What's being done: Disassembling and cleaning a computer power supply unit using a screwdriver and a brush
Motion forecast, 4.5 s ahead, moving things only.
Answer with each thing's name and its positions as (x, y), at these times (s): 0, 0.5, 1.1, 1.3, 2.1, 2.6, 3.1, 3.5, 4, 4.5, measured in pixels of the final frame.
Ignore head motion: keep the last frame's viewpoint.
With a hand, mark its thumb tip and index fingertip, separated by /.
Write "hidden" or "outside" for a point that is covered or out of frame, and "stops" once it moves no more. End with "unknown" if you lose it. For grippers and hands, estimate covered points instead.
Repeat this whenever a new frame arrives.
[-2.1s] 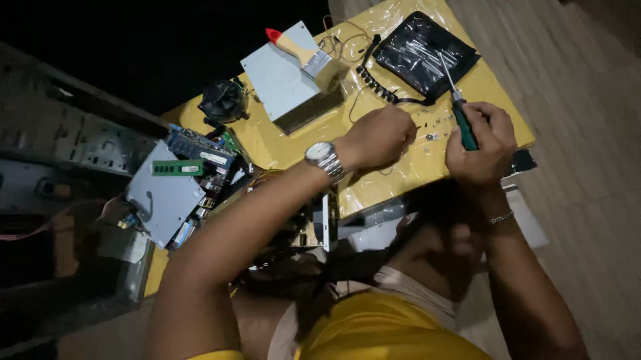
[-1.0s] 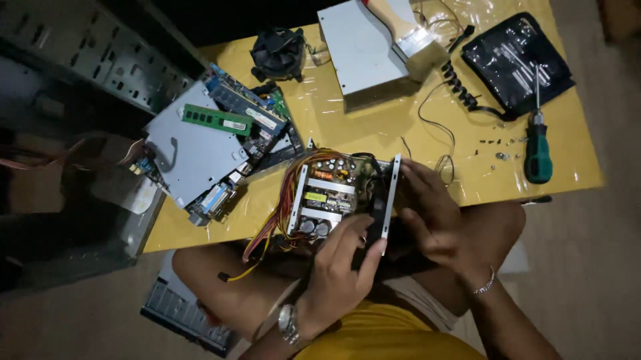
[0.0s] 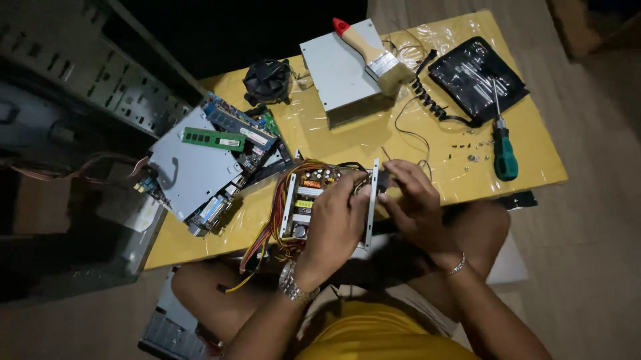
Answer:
open power supply unit with red fan: (325, 207) (327, 204) (312, 202) (305, 206) (284, 201) (303, 199) (297, 200) (291, 193) (291, 195) (292, 201)
wooden paintbrush with red tip: (373, 56) (373, 56) (373, 56) (373, 56) (373, 56) (373, 56) (373, 56) (353, 38) (429, 140) (349, 170)
left hand: (368, 189)/(368, 175) (379, 233)/(364, 198) (282, 209)/(284, 189) (266, 208)/(269, 189) (300, 197)/(293, 157) (285, 194)/(304, 165) (281, 164)/(286, 129) (265, 154)/(270, 126) (267, 160)/(281, 140) (265, 164)/(282, 141)
right hand: (380, 196)/(387, 165) (384, 201)/(385, 173) (363, 204)/(358, 165) (348, 210)/(339, 167) (306, 209)/(321, 167) (336, 173)/(337, 160) (329, 149)/(318, 123) (355, 62)/(361, 33) (377, 221)/(383, 152) (299, 165)/(301, 170)

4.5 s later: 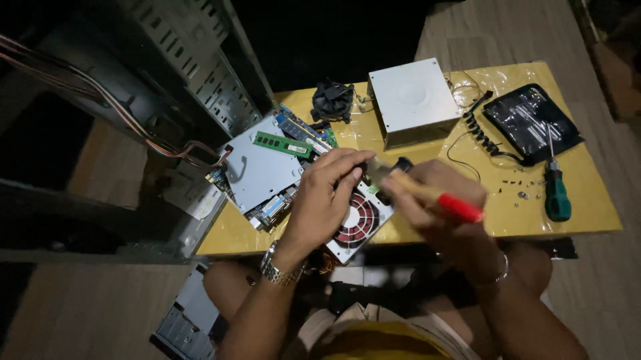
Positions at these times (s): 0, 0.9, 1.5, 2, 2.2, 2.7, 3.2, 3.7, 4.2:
open power supply unit with red fan: (361, 212) (363, 212) (363, 205) (366, 208) (365, 210) (370, 211) (375, 203) (377, 198) (381, 197)
wooden paintbrush with red tip: (421, 191) (414, 191) (445, 214) (440, 188) (429, 177) (428, 136) (422, 127) (449, 126) (471, 160)
left hand: (356, 173)/(376, 155) (357, 172)/(367, 150) (357, 174)/(365, 149) (359, 181)/(362, 152) (359, 184)/(365, 157) (365, 193)/(376, 175) (381, 204)/(383, 192) (422, 216)/(385, 195) (415, 203)/(395, 185)
right hand: (388, 177)/(390, 182) (381, 192)/(396, 199) (420, 217)/(433, 218) (392, 184)/(396, 160) (393, 172)/(397, 176) (404, 172)/(395, 165) (396, 141)/(400, 137) (414, 140)/(416, 134) (434, 149)/(440, 147)

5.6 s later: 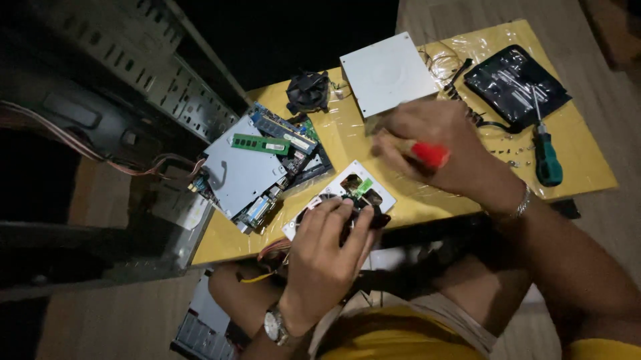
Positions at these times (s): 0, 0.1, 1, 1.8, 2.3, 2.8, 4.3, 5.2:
open power supply unit with red fan: (343, 205) (339, 204) (338, 219) (333, 220) (341, 209) (344, 213) (343, 223) (349, 218)
wooden paintbrush with red tip: (406, 146) (432, 173) (438, 265) (391, 236) (409, 167) (414, 159) stops
left hand: (372, 229)/(366, 206) (370, 227)/(364, 205) (387, 180)/(379, 171) (380, 161)/(385, 160) (374, 148)/(376, 145) (357, 136)/(363, 151) (350, 196)/(364, 167) (354, 231)/(326, 165)
right hand: (375, 136)/(385, 139) (380, 191)/(388, 186) (392, 253)/(387, 232) (365, 214)/(364, 208) (413, 164)/(406, 147) (359, 187)/(365, 151) (371, 166)/(376, 150) (383, 169)/(379, 141)

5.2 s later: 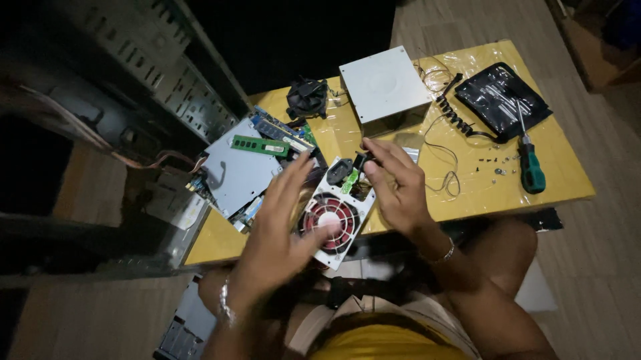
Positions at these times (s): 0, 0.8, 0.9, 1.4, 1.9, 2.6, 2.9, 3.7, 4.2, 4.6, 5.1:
open power supply unit with red fan: (335, 213) (350, 199) (348, 199) (341, 204) (339, 201) (336, 191) (330, 193) (340, 203) (339, 205) stops
green-handled screwdriver: (528, 151) (533, 144) (537, 144) (530, 175) (482, 173) (449, 178) (451, 175) (412, 177) (414, 178) (408, 180) (390, 190)
left hand: (340, 223)/(313, 161) (363, 229)/(335, 185) (371, 230)/(332, 184) (363, 231)/(322, 200) (373, 236)/(331, 204) (363, 220)/(351, 199) (360, 220)/(343, 199) (357, 228)/(349, 211) stops
right hand: (367, 166)/(363, 140) (539, 159)/(543, 159) (546, 160)/(549, 156) (540, 185)/(580, 169) (515, 169)/(531, 150) (465, 189)/(484, 136) (460, 174)/(494, 129) (392, 185)/(419, 130) (395, 180)/(421, 129) (385, 190)/(413, 136) (353, 183)/(399, 139)

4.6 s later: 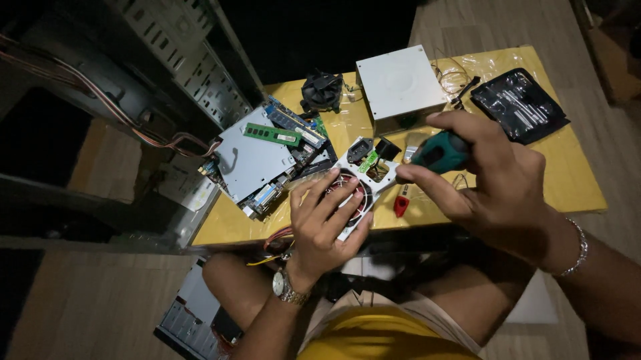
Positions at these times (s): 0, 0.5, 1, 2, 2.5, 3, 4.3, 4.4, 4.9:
open power supply unit with red fan: (355, 186) (351, 185) (353, 186) (345, 196) (354, 195) (356, 193) (379, 189) stops
green-handled screwdriver: (429, 157) (409, 166) (408, 152) (409, 162) (404, 161) (406, 160) (406, 209) stops
left hand: (368, 212)/(363, 196) (373, 211)/(363, 191) (374, 208)/(363, 192) (404, 199)/(403, 176) (385, 193)/(386, 189) (382, 202)/(384, 184) (398, 201)/(392, 196) (399, 201)/(393, 198) (403, 203)/(399, 200)
right hand: (404, 170)/(438, 117) (373, 161)/(424, 119) (394, 168)/(395, 124) (423, 154)/(401, 122) (409, 171)/(409, 133) (428, 167)/(412, 132) (390, 204)/(388, 196) (390, 206)/(388, 198) (391, 210)/(391, 203)

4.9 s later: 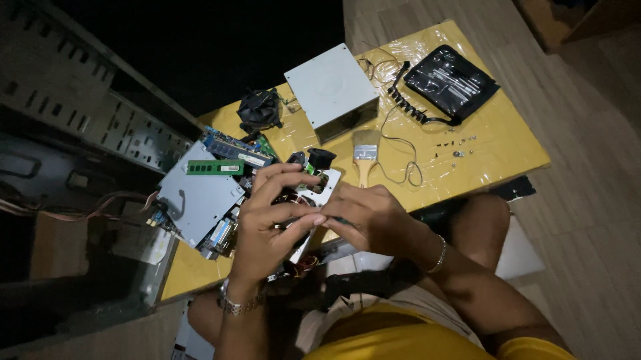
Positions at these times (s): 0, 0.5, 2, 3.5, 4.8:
open power supply unit with red fan: (303, 205) (299, 201) (278, 217) stops
green-handled screwdriver: (339, 219) (442, 147) (281, 159) (237, 151) (236, 159)
left hand: (327, 216)/(323, 213) (302, 203)/(301, 203) (285, 237)/(256, 199) (281, 237)/(254, 201) (287, 231)/(251, 199)
right hand: (324, 222)/(322, 215) (435, 148)/(436, 142) (278, 165)/(275, 124) (242, 161)/(205, 120) (246, 151)/(210, 116)

